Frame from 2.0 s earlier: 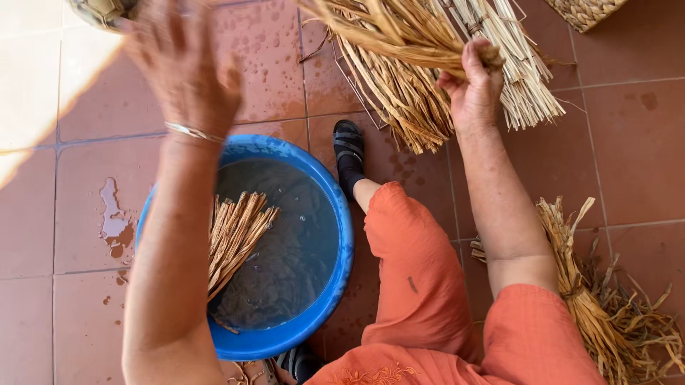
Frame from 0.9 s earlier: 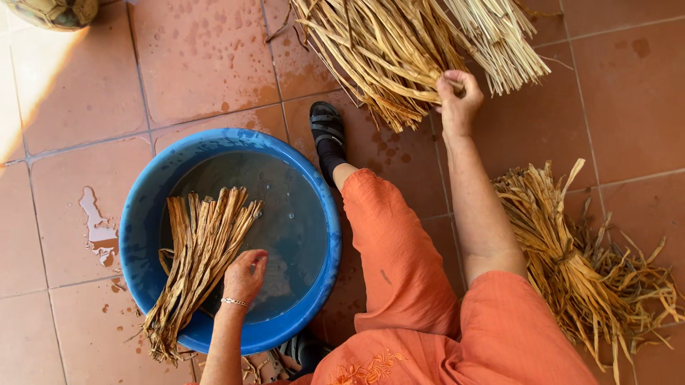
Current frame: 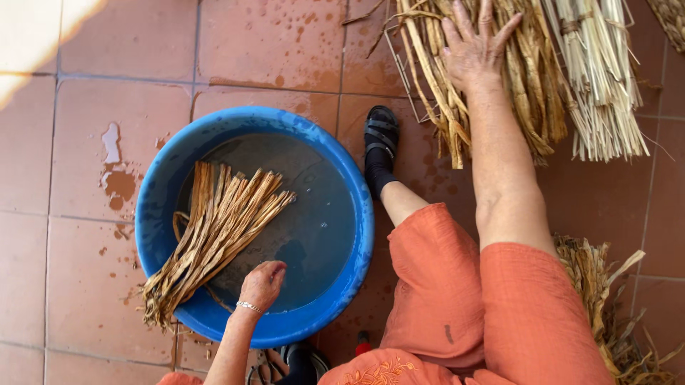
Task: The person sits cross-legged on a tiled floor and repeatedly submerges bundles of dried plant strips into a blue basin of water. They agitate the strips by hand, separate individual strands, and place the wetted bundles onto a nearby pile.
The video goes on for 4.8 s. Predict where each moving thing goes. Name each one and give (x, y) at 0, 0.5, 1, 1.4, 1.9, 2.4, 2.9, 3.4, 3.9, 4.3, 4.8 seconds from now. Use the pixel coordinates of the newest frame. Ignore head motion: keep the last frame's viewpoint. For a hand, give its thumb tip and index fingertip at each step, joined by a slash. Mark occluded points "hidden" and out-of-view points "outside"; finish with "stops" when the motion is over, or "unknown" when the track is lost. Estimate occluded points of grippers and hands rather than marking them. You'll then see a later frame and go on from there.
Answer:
thin bunch of tan plant strands: hidden hidden (244, 258) (225, 298) (211, 312) (227, 327) (233, 331) (282, 305) (282, 308) (265, 312) (242, 315)
left hand: (282, 270)/(283, 265) (232, 290)/(231, 286) (260, 287)/(253, 266) (265, 286)/(253, 275) (264, 276)/(252, 267) (256, 272)/(264, 263) (272, 271)/(281, 274) (285, 297)/(287, 298) (268, 333)/(268, 336) (234, 356)/(232, 358) (184, 369)/(180, 365)
right hand: (437, 39)/outside (329, 162)/(333, 155) (262, 231)/(265, 222) (266, 252)/(270, 248) (264, 259)/(263, 252) (254, 272)/(251, 262) (255, 264)/(252, 271) (294, 213)/(287, 220) (306, 205)/(299, 212) (306, 216)/(300, 217) (271, 223)/(282, 228)

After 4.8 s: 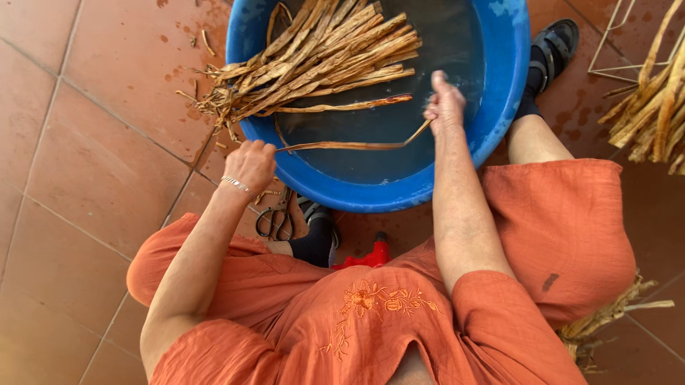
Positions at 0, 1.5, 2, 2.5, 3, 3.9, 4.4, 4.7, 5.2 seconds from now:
thin bunch of tan plant strands: (353, 145) (387, 154) (405, 132) (397, 120) (378, 145) (404, 160) (388, 174) (389, 167) (403, 141)
left hand: (275, 161)/(270, 155) (410, 143)/(405, 146) (371, 163)/(366, 168) (309, 164)/(305, 165) (320, 123)/(312, 121) (417, 85)/(417, 94) (422, 100)/(422, 121) (417, 123)/(420, 138) (402, 149)/(404, 157)
right hand: (436, 69)/(437, 83) (457, 71)/(448, 77) (524, 12)/(501, 24) outside/(519, 15) (402, 51)/(417, 64) (427, 75)/(418, 73) (427, 77)/(416, 82) (435, 79)/(425, 85) (464, 65)/(455, 69)

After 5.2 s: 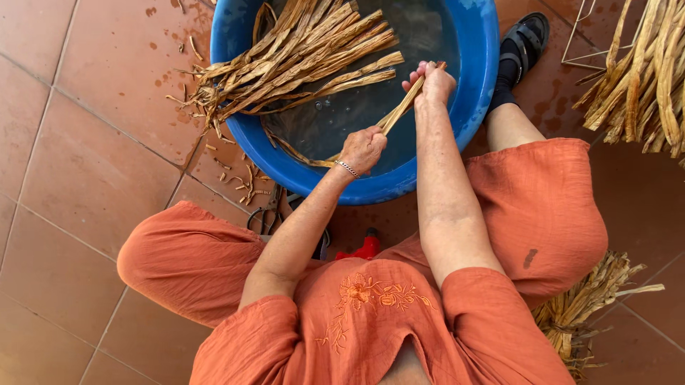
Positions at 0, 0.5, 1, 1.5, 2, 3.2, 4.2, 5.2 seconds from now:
thin bunch of tan plant strands: (380, 128) (377, 111) (367, 117) (353, 129) (386, 131) (365, 137) (383, 124) (380, 139)
left hand: (378, 135)/(382, 144) (355, 143)/(353, 151) (286, 163)/(282, 169) (297, 135)/(303, 115) (386, 75)/(381, 64) (410, 114)/(404, 118) (307, 147)/(310, 135) (383, 61)/(382, 59)
right hand: (432, 55)/(424, 58) (454, 24)/(443, 26) (448, 33)/(441, 38) (385, 52)/(395, 63) (380, 68)/(387, 66) (444, 54)/(434, 62) (422, 33)/(436, 38) (388, 52)/(387, 46)

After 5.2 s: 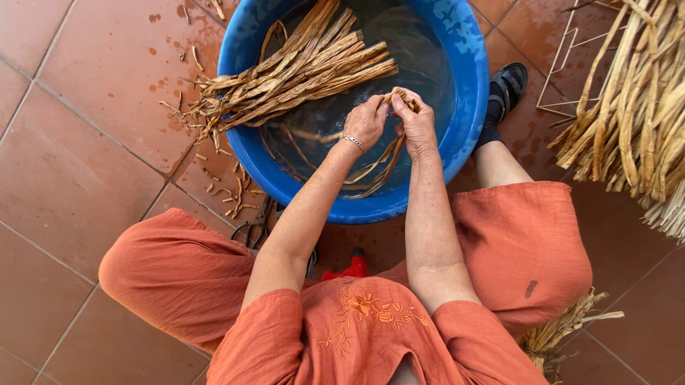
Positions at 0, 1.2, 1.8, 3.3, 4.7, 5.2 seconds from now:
thin bunch of tan plant strands: (380, 171) (395, 146) (404, 129) (381, 152) (399, 142) (424, 125)
left hand: (387, 102)/(386, 99) (390, 160)/(387, 163) (342, 176)/(339, 177) (383, 99)/(378, 90) (393, 159)/(387, 161) (336, 171)/(331, 175)
right hand: (394, 95)/(393, 90) (466, 78)/(454, 84) (504, 50)/(491, 57) (391, 98)/(398, 95) (473, 70)/(465, 75) (536, 44)/(525, 47)

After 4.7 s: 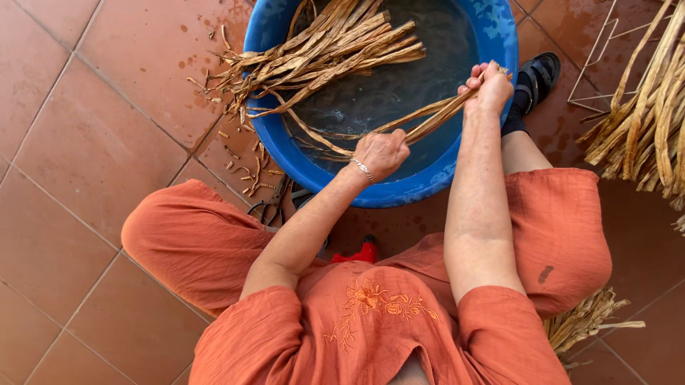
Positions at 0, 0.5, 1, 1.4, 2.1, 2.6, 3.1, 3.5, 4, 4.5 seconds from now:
thin bunch of tan plant strands: (412, 126) (438, 109) (447, 97) (400, 127) (399, 118) (396, 137) (376, 163) (391, 145) (395, 135) (411, 120)
left hand: (404, 141)/(398, 144) (346, 150)/(342, 154) (315, 134)/(310, 136) (323, 136)/(321, 136) (372, 47)/(368, 43) (394, 91)/(395, 90) (397, 113)/(395, 124) (404, 130)/(397, 141) (385, 145)/(386, 152) (358, 162)/(359, 168)
right hand: (493, 56)/(485, 60) (563, 30)/(551, 33) (584, 20)/(573, 21) (420, 62)/(420, 67) (420, 46)/(414, 54) (397, 77)/(397, 70) (400, 91)/(392, 96) (422, 86)/(413, 93) (447, 72)/(438, 76) (480, 56)/(469, 59)

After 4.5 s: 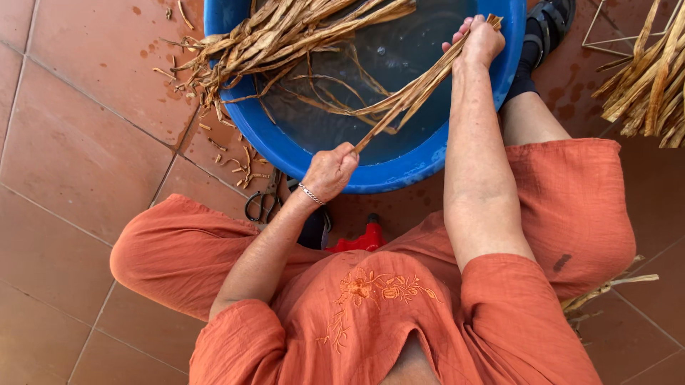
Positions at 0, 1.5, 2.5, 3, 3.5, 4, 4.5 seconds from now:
thin bunch of tan plant strands: (407, 98) (397, 118) (391, 117) (384, 118) (406, 100) (431, 85) (406, 122)
left hand: (351, 154)/(353, 159) (342, 86)/(341, 77) (388, 52)/(387, 41) (421, 71)/(417, 74) (393, 123)/(388, 124) (346, 134)/(343, 135) (340, 106)/(345, 86)
right hand: (482, 11)/(469, 15) (411, 32)/(419, 34) (414, 31)/(410, 20) (445, 29)/(438, 37) (505, 8)/(491, 18) outside/(529, 2) (439, 54)/(450, 62)

